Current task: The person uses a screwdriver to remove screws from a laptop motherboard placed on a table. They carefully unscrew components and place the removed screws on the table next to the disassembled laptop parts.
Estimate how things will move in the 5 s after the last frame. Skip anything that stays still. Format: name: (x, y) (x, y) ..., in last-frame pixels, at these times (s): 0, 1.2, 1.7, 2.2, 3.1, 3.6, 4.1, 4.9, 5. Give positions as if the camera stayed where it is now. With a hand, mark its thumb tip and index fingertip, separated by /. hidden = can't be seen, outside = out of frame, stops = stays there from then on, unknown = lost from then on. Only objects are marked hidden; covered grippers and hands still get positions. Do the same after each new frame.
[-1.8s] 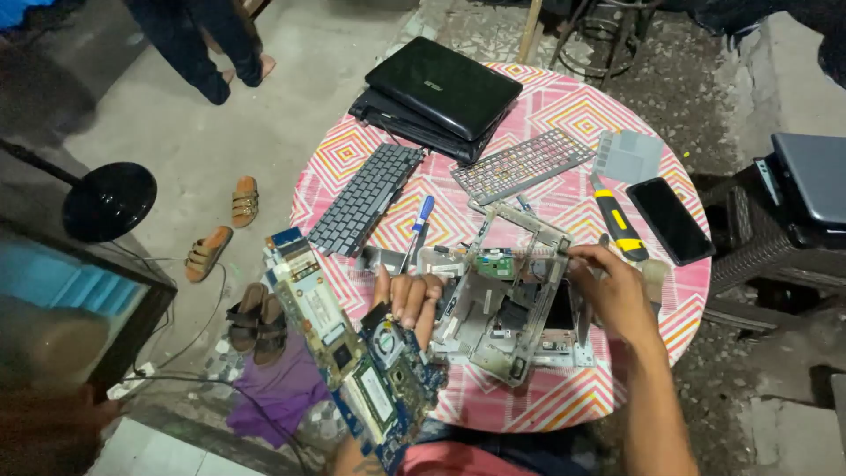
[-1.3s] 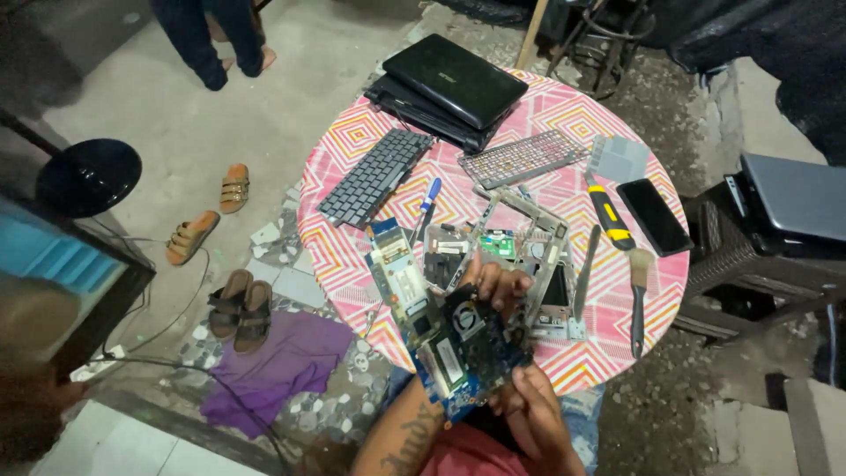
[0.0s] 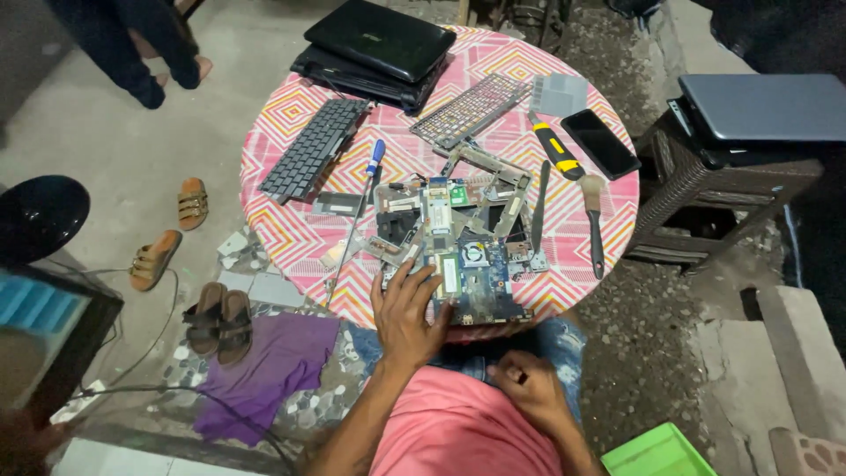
small silver heat sink plate: (336, 251) (336, 251) (336, 251) (307, 252) (283, 256) (310, 276) (400, 286) (429, 282) (433, 279)
left hand: (450, 299)/(442, 280) (404, 447)/(403, 433) unknown
right hand: (493, 370)/(502, 377) (538, 450)/(549, 450) unknown

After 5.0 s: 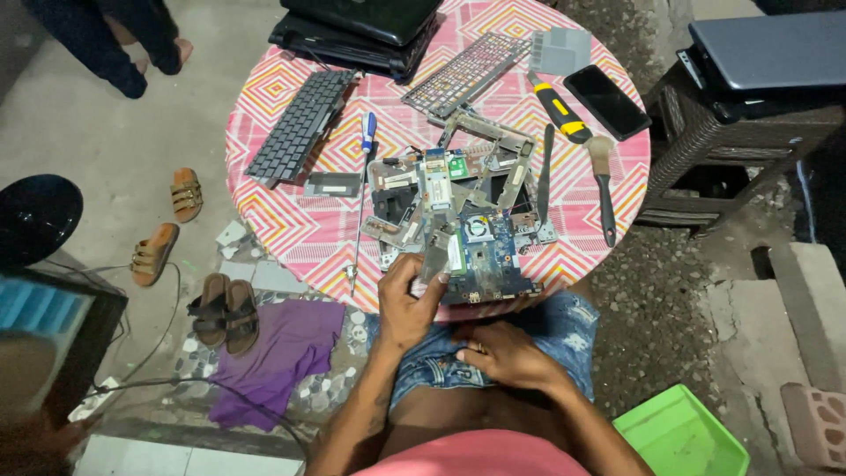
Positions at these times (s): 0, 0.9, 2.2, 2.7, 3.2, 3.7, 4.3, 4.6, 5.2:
small silver heat sink plate: (435, 255) (518, 255) (519, 260) (523, 262) (522, 260) (523, 261) (522, 258) (519, 259) (550, 265)
left hand: (441, 272)/(430, 282) (434, 272)/(429, 272) (471, 286)/(460, 280) (468, 285)/(457, 284) (467, 281)/(456, 285) (454, 284)/(451, 291) (462, 284)/(453, 292) (451, 292)/(450, 294) (430, 311)/(444, 299)
right hand: (459, 354)/(454, 343) (545, 261)/(558, 245) (535, 273)/(550, 249) (535, 269)/(541, 239) (541, 264)/(544, 252) (536, 262)/(538, 249) (540, 264)/(551, 244) (535, 264)/(544, 246) (580, 258)/(581, 251)

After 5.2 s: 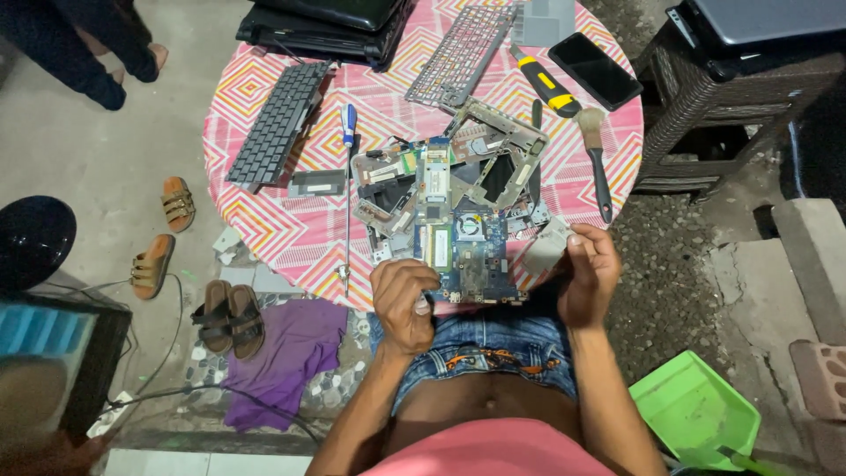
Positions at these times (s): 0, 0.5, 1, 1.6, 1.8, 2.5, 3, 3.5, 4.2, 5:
small silver heat sink plate: (546, 247) (530, 265) (534, 258) (476, 270) (474, 271) (468, 270) stops
left hand: (422, 311)/(437, 294) (422, 309)/(437, 295) (408, 324)/(425, 264) (455, 320)/(455, 273) (458, 300)/(456, 271) (448, 296)/(454, 269) (439, 288)/(448, 263) (446, 292)/(450, 263) (442, 295)/(448, 264) (352, 272)/(339, 262)
right hand: (575, 239)/(576, 231) (550, 244)/(550, 232) (558, 241)/(558, 231) (482, 249)/(480, 241) (478, 247)/(475, 239) (479, 305)/(482, 277) (469, 305)/(476, 278) (465, 304)/(472, 273) (484, 300)/(492, 267) (505, 285)/(505, 280)

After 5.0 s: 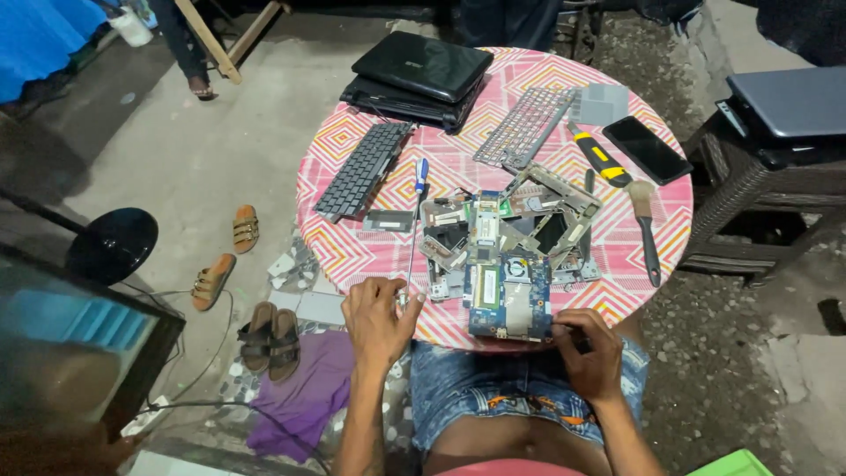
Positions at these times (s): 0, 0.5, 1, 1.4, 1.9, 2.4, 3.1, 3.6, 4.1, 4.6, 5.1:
long screwdriver with blue and white handle: (414, 231) (391, 239) (558, 285) (679, 358) (705, 361) (692, 366) (707, 377) (711, 381) (697, 370) (704, 380) (729, 429)
left hand: (417, 296)/(404, 287) (352, 301)/(350, 299) (481, 368)/(478, 364) (532, 419)/(539, 369) (544, 392)/(540, 395) (539, 391)/(538, 395) (543, 388)/(540, 382) (537, 381)/(534, 382) (508, 365)/(512, 376) (502, 364)/(490, 336) (495, 356)/(489, 335)
right hand: (556, 327)/(557, 323) (558, 326)/(557, 326) (577, 360)/(557, 331) (615, 366)/(598, 375) (637, 369)/(615, 375) (623, 371)/(601, 372) (612, 375)/(597, 379) (604, 375)/(591, 380) (591, 381)/(583, 391) (602, 382)/(590, 393) (619, 394)/(602, 394)

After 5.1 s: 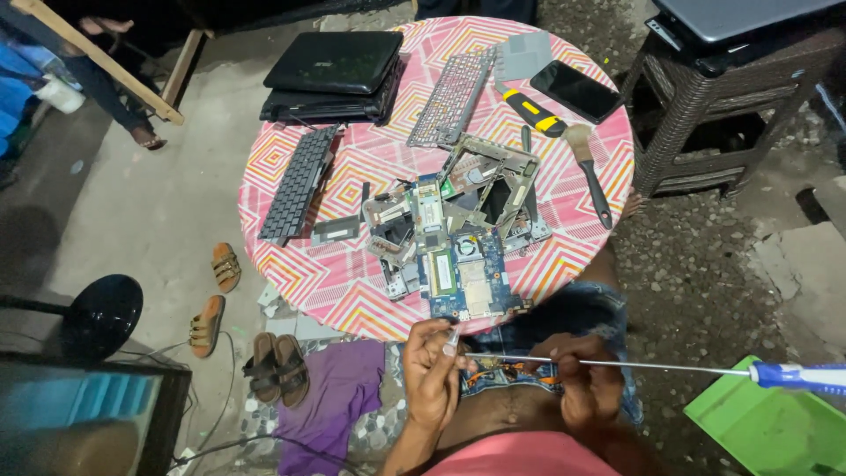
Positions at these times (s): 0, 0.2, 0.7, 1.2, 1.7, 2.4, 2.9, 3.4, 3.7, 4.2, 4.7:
long screwdriver with blue and white handle: (674, 368) (673, 358) (667, 342) (667, 341) (666, 340) (666, 332) (658, 295) (634, 195) (581, 172) (556, 173) (545, 173)
left hand: (454, 345)/(446, 324) (460, 351)/(457, 338) (464, 358)/(461, 339) (469, 356)/(466, 341) (468, 356)/(466, 343) (468, 353)/(467, 340) (472, 345)/(469, 330) (469, 335)/(443, 290) (471, 329)/(444, 282) stops
right hand: (566, 358)/(554, 361) (571, 352)/(559, 358) (571, 349)/(559, 359) (573, 353)/(562, 356) (572, 352)/(561, 357) (566, 344)/(554, 348) (561, 326)/(551, 327) (535, 250)/(527, 251) (498, 236)/(495, 241) (483, 242)/(480, 247) (477, 244)/(474, 249)

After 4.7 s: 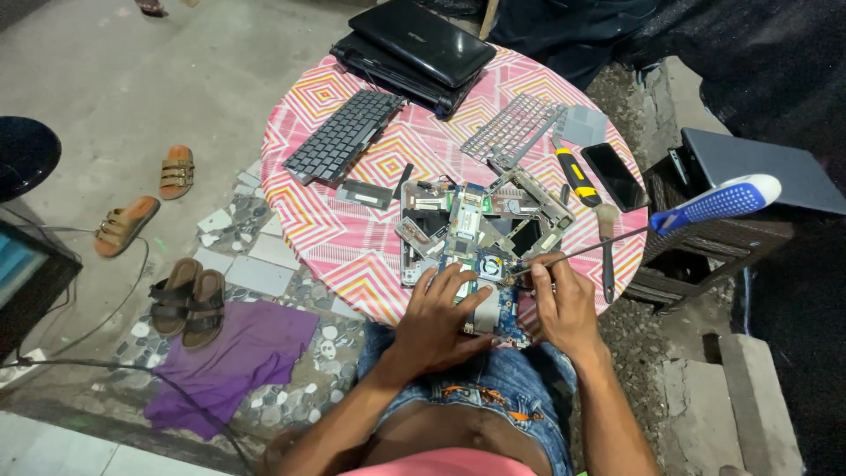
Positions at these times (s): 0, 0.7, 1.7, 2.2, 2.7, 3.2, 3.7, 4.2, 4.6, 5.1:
long screwdriver with blue and white handle: (634, 233) (591, 204) (586, 204) (584, 202) (582, 207) (590, 202) (588, 206) (634, 198) (622, 194) (612, 195)
left hand: (498, 338)/(491, 289) (498, 329)/(495, 286) (570, 240)/(552, 239) (564, 242)/(550, 243) (572, 246)/(539, 245) (567, 240)/(549, 245) (572, 247)/(546, 244) (524, 243)/(522, 238) (492, 267)/(489, 266) (494, 270)/(489, 265)
right hand: (539, 267)/(531, 269) (516, 259)/(524, 267) (530, 264)/(532, 273) (528, 266)/(531, 273) (524, 270)/(530, 274) (524, 264)/(527, 268) (527, 269)/(528, 270) (544, 254)/(538, 263) (538, 254)/(536, 266) (529, 256)/(528, 269)

